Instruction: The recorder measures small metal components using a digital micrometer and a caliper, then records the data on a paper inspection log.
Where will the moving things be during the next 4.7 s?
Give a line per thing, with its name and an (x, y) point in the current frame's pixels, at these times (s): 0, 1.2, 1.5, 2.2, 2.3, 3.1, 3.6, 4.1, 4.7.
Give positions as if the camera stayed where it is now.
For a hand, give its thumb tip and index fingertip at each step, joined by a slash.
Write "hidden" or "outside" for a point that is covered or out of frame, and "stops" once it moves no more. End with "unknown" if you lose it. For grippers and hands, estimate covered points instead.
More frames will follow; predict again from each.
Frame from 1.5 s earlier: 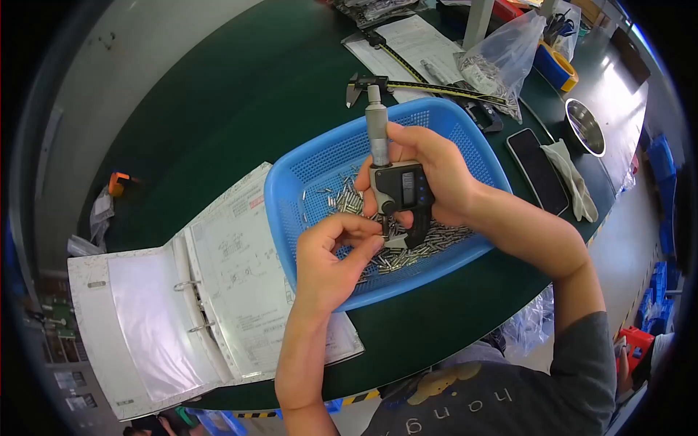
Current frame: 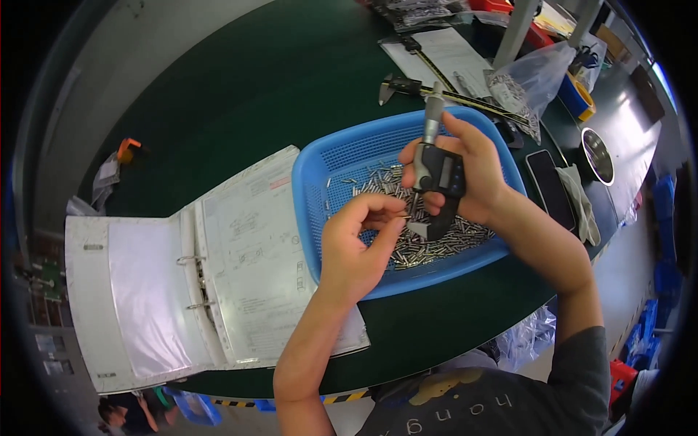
digital micrometer: (433, 167) (430, 170) (429, 172) (427, 175) (425, 183) (424, 189) (424, 189) (437, 183) (435, 179)
small metal pin: (406, 217) (404, 222) (403, 225) (396, 223) (391, 221) (394, 221) (394, 222) (412, 211) (415, 209)
left hand: (400, 222)/(402, 206) (393, 229)/(395, 219) (395, 232)/(393, 220) (392, 229)/(389, 220) (387, 228)/(385, 215) unknown
right hand: (448, 116)/(406, 158) (440, 109)/(404, 165) (440, 108)/(401, 168) (436, 116)/(400, 170) (421, 157)/(399, 179) (404, 223)/(397, 206) (404, 220)/(400, 206) (422, 212)/(416, 194) (421, 205)/(415, 188)

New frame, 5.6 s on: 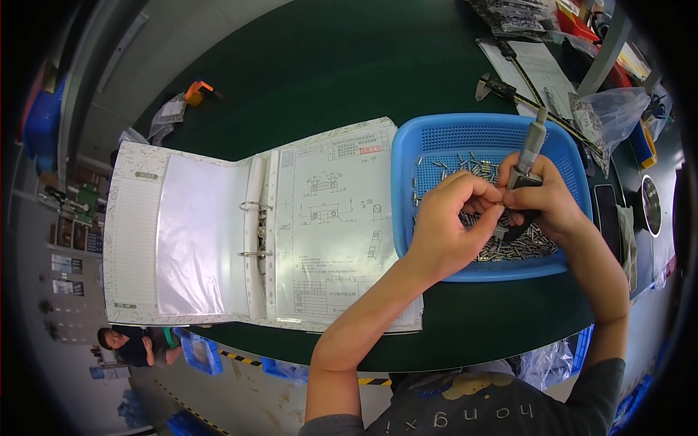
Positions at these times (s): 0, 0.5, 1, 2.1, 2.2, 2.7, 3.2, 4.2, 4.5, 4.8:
digital micrometer: (523, 181) (523, 181) (522, 181) (519, 183) (520, 183) (521, 181) (532, 168) (526, 173) (528, 166) (529, 168)
right hand: (508, 199)/(504, 185) (507, 200)/(504, 185) (506, 199)/(503, 185) (506, 201)/(501, 186) (506, 201)/(502, 186) (507, 201)/(502, 185) (516, 167)/(515, 160) stops

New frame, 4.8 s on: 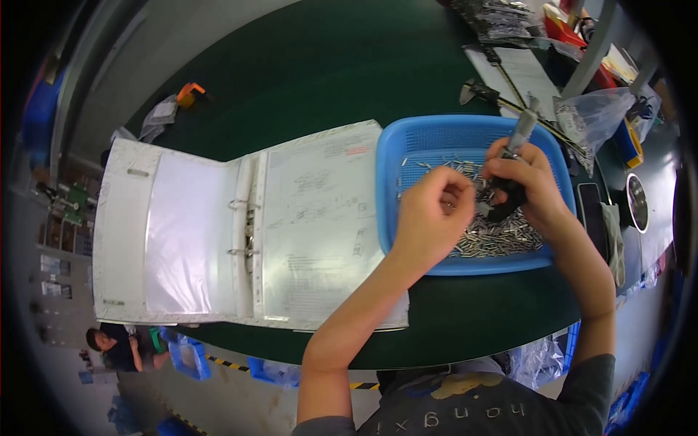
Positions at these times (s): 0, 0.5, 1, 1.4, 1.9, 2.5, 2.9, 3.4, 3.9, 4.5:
digital micrometer: (506, 166) (501, 177) (501, 177) (496, 177) (498, 171) (650, 195) (604, 261) (572, 250) (542, 268) (542, 268)
small metal pin: (477, 187) (462, 194) (443, 187) (439, 190) (464, 178) (449, 186) (429, 184) (266, 246) (337, 255) (332, 262)
left hand: (470, 196)/(464, 191) (458, 199)/(457, 185) (441, 192)/(443, 175) (434, 189)/(438, 181) (459, 179)/(461, 176) (444, 184)/(444, 181) (428, 183)/(427, 179) (262, 245)/(265, 241) (328, 254)/(340, 250) (321, 260)/(329, 259)
right hand: (491, 164)/(488, 157) (467, 196)/(471, 181) (466, 196)/(467, 182) (466, 196)/(467, 182) (491, 154)/(483, 153) (646, 161)/(638, 160) (585, 246)/(587, 245) (562, 241)/(570, 231) (559, 286)/(563, 286) (342, 279)/(341, 251)

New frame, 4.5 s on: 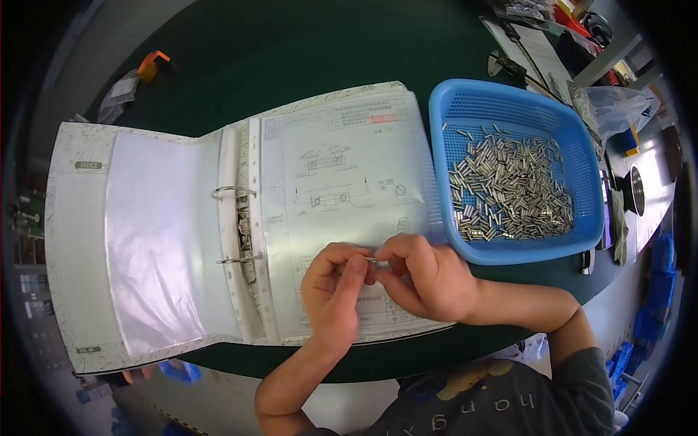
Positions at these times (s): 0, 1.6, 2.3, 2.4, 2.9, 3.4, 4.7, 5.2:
left hand: (357, 259)/(365, 255) (366, 273)/(366, 263) stops
right hand: (381, 278)/(385, 246) (386, 273)/(384, 263) (384, 270)/(383, 255) (384, 269)/(383, 253) (384, 272)/(383, 254) (384, 272)/(385, 256) stops

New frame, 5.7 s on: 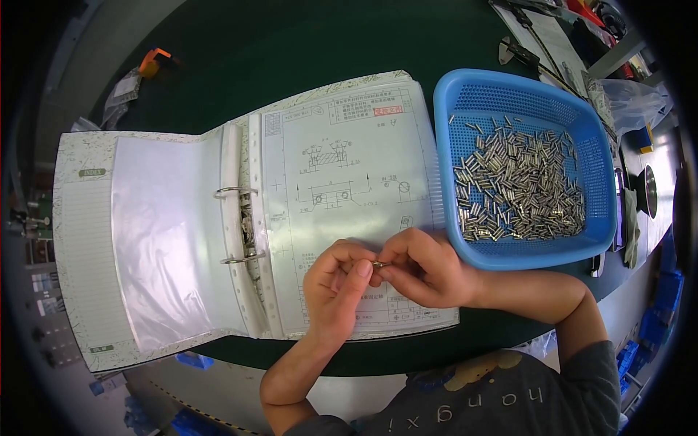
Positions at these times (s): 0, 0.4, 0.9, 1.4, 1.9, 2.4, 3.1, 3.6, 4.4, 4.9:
small metal pin: (378, 264) (381, 264) (382, 265) (382, 265) (376, 279) hidden hidden hidden hidden hidden
blue plastic basket of metal pins: (523, 172) (523, 172) (523, 172) (523, 172) (523, 172) (523, 172) (516, 151) (338, 22) (295, 19) outside
black and yellow digital caliper: (549, 73) (549, 73) (549, 73) (549, 73) (549, 73) (549, 73) (549, 73) (551, 87) (464, 58) (501, 81)
left hand: (365, 264)/(371, 258) (372, 270)/(371, 258) (372, 268)/(372, 259) (376, 268)/(375, 258) (365, 280)/(369, 269) (368, 251)/(366, 229) (358, 180)/(361, 149) (222, 99)/(229, 92) (232, 51)/(214, 49) (501, 32)/(476, 42)
right hand: (387, 274)/(389, 258) (386, 272)/(388, 258) (386, 276)/(391, 264) (393, 273)/(393, 266) (384, 288)/(388, 279) (485, 271)/(500, 269) (601, 190)/(613, 165) (582, 143)/(582, 134) (458, 109)/(459, 97) (508, 70)/(511, 71)

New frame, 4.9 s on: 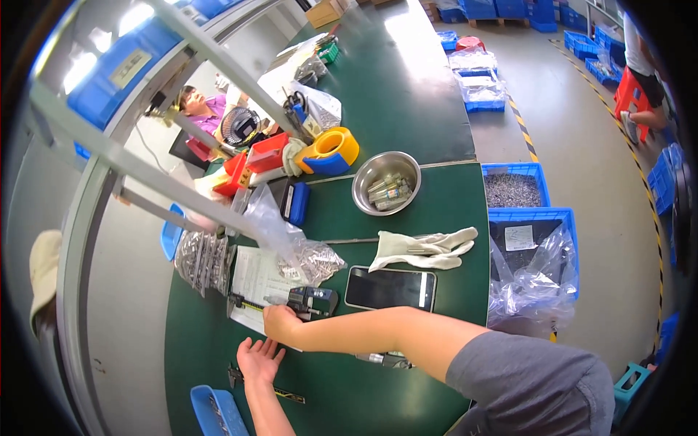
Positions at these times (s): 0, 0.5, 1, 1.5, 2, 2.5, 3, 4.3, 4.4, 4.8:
black and yellow digital caliper: (265, 311) (261, 322) (262, 318) (256, 305) (255, 293) (260, 300) (255, 334) (273, 357) stops
white paper inspection log: (262, 288) (264, 297) (263, 304) (252, 298) (245, 304) (214, 363) outside (366, 427) (361, 423) (376, 397)
left hand: (247, 339)/(260, 340) (246, 333)/(254, 332) (244, 327)/(250, 325) (248, 323)/(250, 318) (247, 327)/(237, 318) (197, 381)/(185, 369) outside outside outside outside
right hand: (280, 329)/(282, 324) (262, 332)/(262, 327) (262, 326)/(261, 319) (262, 319)/(262, 313) (264, 307)/(262, 298) (273, 308)/(271, 302) (276, 338)/(274, 334) (341, 415)/(324, 403) (346, 401)/(326, 392) (325, 290)/(321, 287)

